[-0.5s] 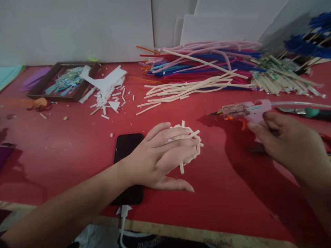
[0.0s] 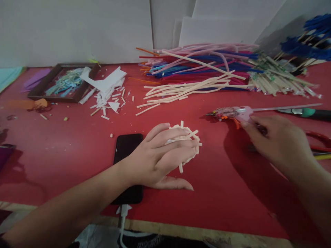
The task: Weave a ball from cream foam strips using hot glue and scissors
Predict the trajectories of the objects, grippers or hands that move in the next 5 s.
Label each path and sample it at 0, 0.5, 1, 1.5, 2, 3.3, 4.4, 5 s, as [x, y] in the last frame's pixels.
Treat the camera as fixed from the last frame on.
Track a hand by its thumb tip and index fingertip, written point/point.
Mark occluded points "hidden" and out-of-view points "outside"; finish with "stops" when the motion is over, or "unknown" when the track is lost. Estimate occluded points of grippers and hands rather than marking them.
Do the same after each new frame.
woven cream foam-strip ball: [183, 145] [183, 144] [182, 144] [183, 146] [199, 147] [196, 146] [190, 138] [191, 138]
left hand: [191, 182]/[194, 156] [192, 183]/[193, 156] [193, 189]/[197, 158] [189, 182]/[181, 134] [167, 134]/[160, 123] [190, 178]/[178, 134] [174, 162]/[196, 149] [183, 154]/[173, 121]
right hand: [242, 123]/[249, 130] [223, 141]/[220, 137] [216, 144]/[210, 141] [211, 156]/[200, 134] [226, 142]/[235, 146] [217, 148]/[213, 131] [218, 149]/[205, 141] [216, 150]/[204, 141]

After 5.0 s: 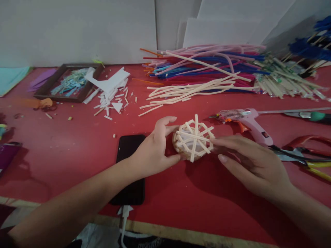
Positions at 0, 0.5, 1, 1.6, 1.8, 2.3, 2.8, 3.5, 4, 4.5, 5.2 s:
woven cream foam-strip ball: [193, 141] [201, 145] [197, 152] [197, 146] [200, 144] [198, 147] [193, 140] [193, 142] [195, 144] [197, 143] [198, 141]
left hand: [185, 157]/[177, 122] [188, 158]/[189, 132] [187, 151]/[181, 137] [178, 157]/[193, 135] [191, 179]/[186, 126] [190, 170]/[184, 128] [184, 145]/[168, 118] [183, 139]/[170, 127] [185, 147]/[168, 124] [179, 145]/[178, 141] [163, 128]/[165, 138]
right hand: [220, 153]/[208, 143] [218, 148]/[227, 149] [218, 151]/[217, 142] [214, 150]/[211, 154] [214, 155]/[210, 161] [208, 160]/[203, 167] [213, 151]/[221, 127] [214, 153]/[209, 154] [209, 149]/[213, 155] [210, 147]/[214, 158] [212, 148]/[215, 158]

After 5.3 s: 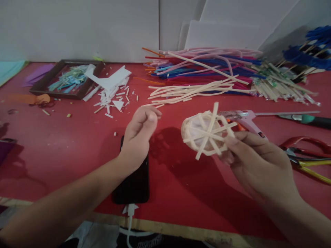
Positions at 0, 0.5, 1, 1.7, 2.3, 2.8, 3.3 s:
woven cream foam-strip ball: [200, 139] [203, 135] [205, 134] [190, 142] [182, 130] [180, 129] [184, 137]
pink hot glue gun: [245, 118] [245, 118] [245, 118] [245, 118] [245, 118] [295, 92] [271, 161]
left hand: [153, 113]/[157, 126] [194, 154]/[183, 157] [187, 132]/[172, 119] [200, 149]/[173, 124] [181, 122]/[168, 122] [171, 115]/[175, 122] [181, 122]/[186, 128]

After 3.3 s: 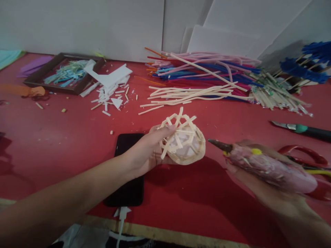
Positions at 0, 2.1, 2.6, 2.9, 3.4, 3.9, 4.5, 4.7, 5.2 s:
woven cream foam-strip ball: [183, 139] [181, 143] [181, 142] [180, 141] [182, 138] [187, 146] [189, 147] [190, 149] [191, 150]
pink hot glue gun: [269, 168] hidden [259, 169] [255, 166] [249, 123] [235, 128] stops
left hand: [180, 124]/[185, 131] [186, 129]/[176, 131] [185, 129]/[175, 132] [183, 127]/[174, 130] [186, 126]/[166, 126] [194, 150]/[167, 125] [196, 157]/[168, 126] [197, 159]/[168, 127] [199, 164]/[170, 129]

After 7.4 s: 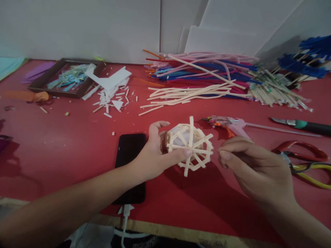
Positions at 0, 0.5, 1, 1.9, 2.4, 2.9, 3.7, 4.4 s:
woven cream foam-strip ball: [189, 146] [193, 158] [191, 152] [192, 156] stops
pink hot glue gun: [235, 127] [235, 127] [235, 127] [235, 127] [235, 127] [235, 127] [235, 127] [263, 112]
left hand: [192, 151]/[169, 128] [191, 154]/[179, 133] [182, 147]/[171, 125] [262, 161]/[246, 142] [178, 108]/[189, 99] [127, 92]/[128, 92] [265, 144]/[256, 134] [156, 131]/[147, 126]
right hand: [220, 150]/[221, 159] [258, 124]/[276, 146] [235, 148]/[234, 157] [248, 154]/[239, 154] [249, 139]/[238, 137] [276, 120]/[266, 132] [251, 156]/[269, 142] [261, 121]/[262, 114]

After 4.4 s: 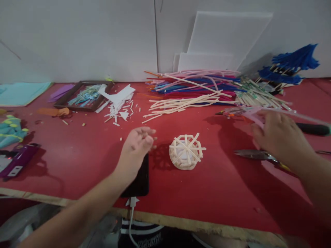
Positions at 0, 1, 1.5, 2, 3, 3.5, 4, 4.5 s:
woven cream foam-strip ball: [186, 152] [185, 148] [176, 124] [175, 131] [178, 135] [176, 134] [168, 126] [168, 130]
scissors with red and yellow handles: [272, 158] [276, 168] [249, 151] [215, 131] [217, 136] [223, 141] [221, 144] [218, 146]
left hand: [155, 133]/[150, 131] [191, 168]/[180, 139] [182, 141]/[171, 109] [179, 145]/[172, 113] [181, 150]/[171, 116] [183, 148]/[171, 116] [181, 139]/[172, 126] [166, 128]/[156, 114]
right hand: [251, 124]/[251, 117] [275, 158]/[280, 161] unknown

